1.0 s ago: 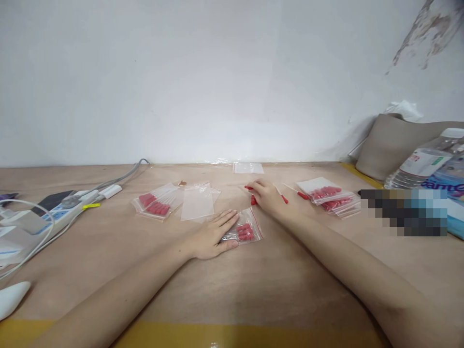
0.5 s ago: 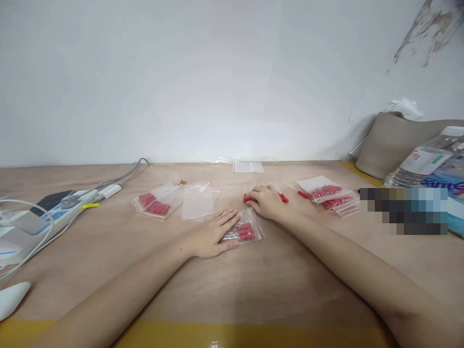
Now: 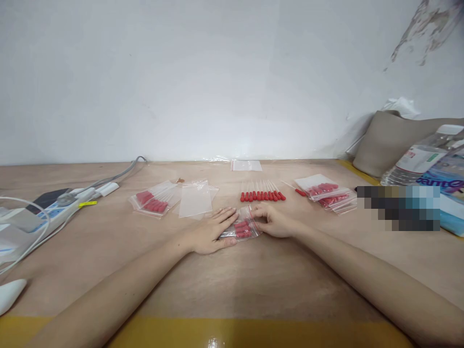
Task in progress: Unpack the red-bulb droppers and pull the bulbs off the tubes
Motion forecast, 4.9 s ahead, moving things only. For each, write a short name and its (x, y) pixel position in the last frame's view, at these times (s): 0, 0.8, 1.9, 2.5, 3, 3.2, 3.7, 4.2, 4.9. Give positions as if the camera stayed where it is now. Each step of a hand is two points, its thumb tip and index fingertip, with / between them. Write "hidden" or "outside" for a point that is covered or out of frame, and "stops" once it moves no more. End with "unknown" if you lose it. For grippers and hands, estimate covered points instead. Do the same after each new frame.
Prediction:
clear zip bag: (238, 225) (237, 227) hidden hidden (231, 227) (231, 227) (231, 227) (237, 230) (196, 198)
bunch of red-bulb droppers: (238, 230) (239, 230) (280, 183) (235, 192) stops
right hand: (251, 225)/(243, 226) (250, 240)/(247, 232) (289, 177)/(288, 178) (236, 194)/(233, 194) (234, 198)/(233, 196) (238, 197)/(237, 192) (256, 211)/(256, 214) (253, 237)/(247, 234) (255, 224)/(249, 222)

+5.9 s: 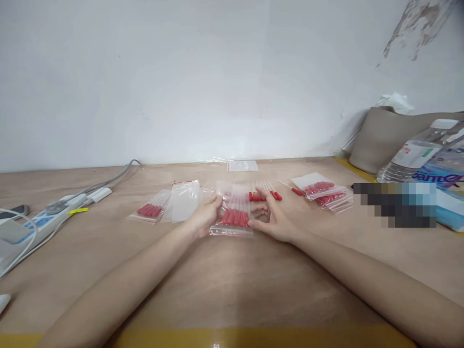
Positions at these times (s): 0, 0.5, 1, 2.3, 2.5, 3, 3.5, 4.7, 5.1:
clear zip bag: (233, 210) (242, 225) (252, 226) (265, 250) (259, 237) (247, 229) (251, 228) stops
bunch of red-bulb droppers: hidden hidden hidden hidden hidden hidden (244, 219) (238, 220) (230, 215)
left hand: (224, 194)/(228, 202) (231, 199)/(235, 207) (241, 222)/(238, 216) (246, 223)/(245, 220) (235, 219)/(238, 221) (235, 218)/(241, 221) (242, 231)/(246, 217) (238, 229)/(239, 224) (230, 219)/(234, 214)
right hand: (252, 221)/(255, 188) (257, 237)/(246, 218) (255, 220)/(253, 216) (251, 223)/(250, 228) (253, 218)/(249, 217) (258, 234)/(256, 221) (261, 229)/(255, 225) (261, 229)/(258, 226) (262, 228)/(259, 226)

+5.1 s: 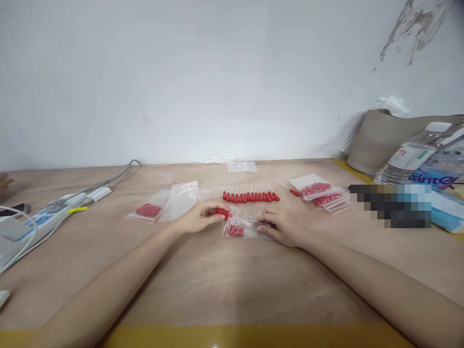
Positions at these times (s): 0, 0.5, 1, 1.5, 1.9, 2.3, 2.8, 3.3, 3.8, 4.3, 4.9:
clear zip bag: (245, 224) (243, 224) (243, 223) (243, 223) (245, 222) (244, 225) (245, 225) (245, 224) (245, 224) (238, 228) (183, 210)
bunch of red-bulb droppers: (228, 215) (189, 174) (216, 195) (219, 193) (220, 194) (220, 194) (220, 194) (220, 194) (220, 194) hidden hidden
bunch of red-bulb droppers: (242, 231) (242, 231) (242, 231) (242, 231) (242, 231) (242, 230) (207, 209) (214, 193) stops
left hand: (227, 218)/(232, 214) (187, 176)/(189, 171) (222, 200)/(221, 195) (222, 202)/(220, 191) (234, 232)/(240, 229) (236, 237)/(244, 227) (201, 207)/(201, 205) (210, 194)/(214, 195) (211, 195)/(213, 190) (227, 226)/(224, 209) (184, 187)/(195, 179)
right hand: (259, 228)/(257, 226) (259, 228)/(256, 226) (259, 228)/(256, 225) (258, 228)/(256, 226) (260, 225)/(256, 221) (260, 241)/(256, 229) (260, 237)/(256, 229) (259, 237)/(256, 229) (259, 236)/(255, 229) (259, 246)/(247, 222) (261, 241)/(250, 220)

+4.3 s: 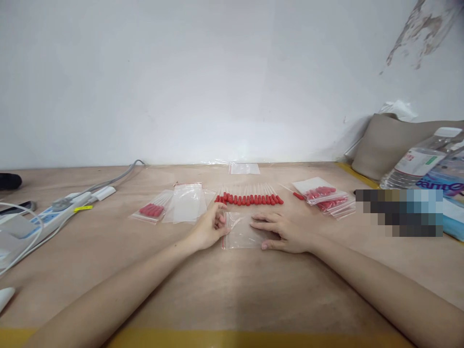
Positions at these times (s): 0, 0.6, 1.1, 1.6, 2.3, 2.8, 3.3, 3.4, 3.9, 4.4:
clear zip bag: (243, 231) (188, 212) stops
clear zip bag: (154, 207) (155, 207) (155, 206) (200, 193) (244, 236) (238, 249) (238, 250) (237, 250) (233, 253) (239, 246)
left hand: (230, 228)/(227, 211) (187, 188)/(199, 180) (172, 198)/(160, 192) (203, 181)/(202, 183) (231, 247)/(233, 232) (252, 233)/(260, 217) (253, 228)/(261, 225) (253, 228)/(259, 226) (251, 232)/(248, 235) (248, 226)/(253, 225)

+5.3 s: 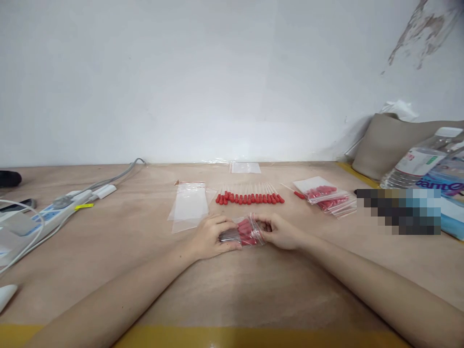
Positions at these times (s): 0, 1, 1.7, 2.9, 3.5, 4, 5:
clear zip bag: (240, 233) (243, 235) (245, 232) (245, 230) (244, 230) (243, 231) (230, 229)
bunch of red-bulb droppers: (242, 228) (247, 230) (258, 218) (244, 194) (242, 193) (242, 193) hidden
bunch of red-bulb droppers: hidden hidden (249, 236) (246, 235) (246, 233) (245, 234) (276, 201)
left hand: (241, 249)/(241, 228) (243, 249)/(242, 226) (242, 246)/(240, 225) (243, 243)/(244, 227) (238, 239)/(245, 225) (239, 240)/(245, 224) (235, 244)/(221, 240)
right hand: (252, 236)/(247, 232) (253, 242)/(248, 232) (268, 221)/(259, 213) (245, 194)/(240, 189) (257, 233)/(252, 229) (251, 241)/(248, 235) (285, 192)/(281, 189)

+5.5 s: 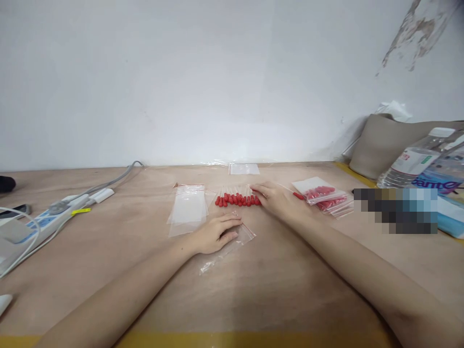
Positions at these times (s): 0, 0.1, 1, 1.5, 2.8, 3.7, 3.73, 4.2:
clear zip bag: (228, 243) (227, 242) (222, 240) (196, 208) (172, 209) stops
red-bulb dropper: (294, 192) (294, 192) (289, 191) (255, 193) hidden hidden hidden hidden
zip bag of red-bulb droppers: (313, 189) (313, 189) (313, 189) (313, 189) (251, 199) (237, 230) (237, 230) (239, 235)
zip bag of red-bulb droppers: hidden hidden hidden hidden (266, 216) (270, 247) (277, 241) (309, 186)
left hand: (237, 235)/(246, 223) (237, 234)/(246, 223) (225, 225)/(220, 221) (203, 195)/(195, 203) (215, 194)/(216, 185) (219, 213)/(219, 220) (219, 214)/(218, 220) (225, 226)/(231, 218)
right hand: (256, 191)/(249, 188) (252, 197)/(244, 194) (291, 191)/(293, 191) (257, 191)/(258, 196) (260, 193)/(258, 188) (284, 237)/(279, 226) (289, 228)/(286, 218) (322, 184)/(319, 181)

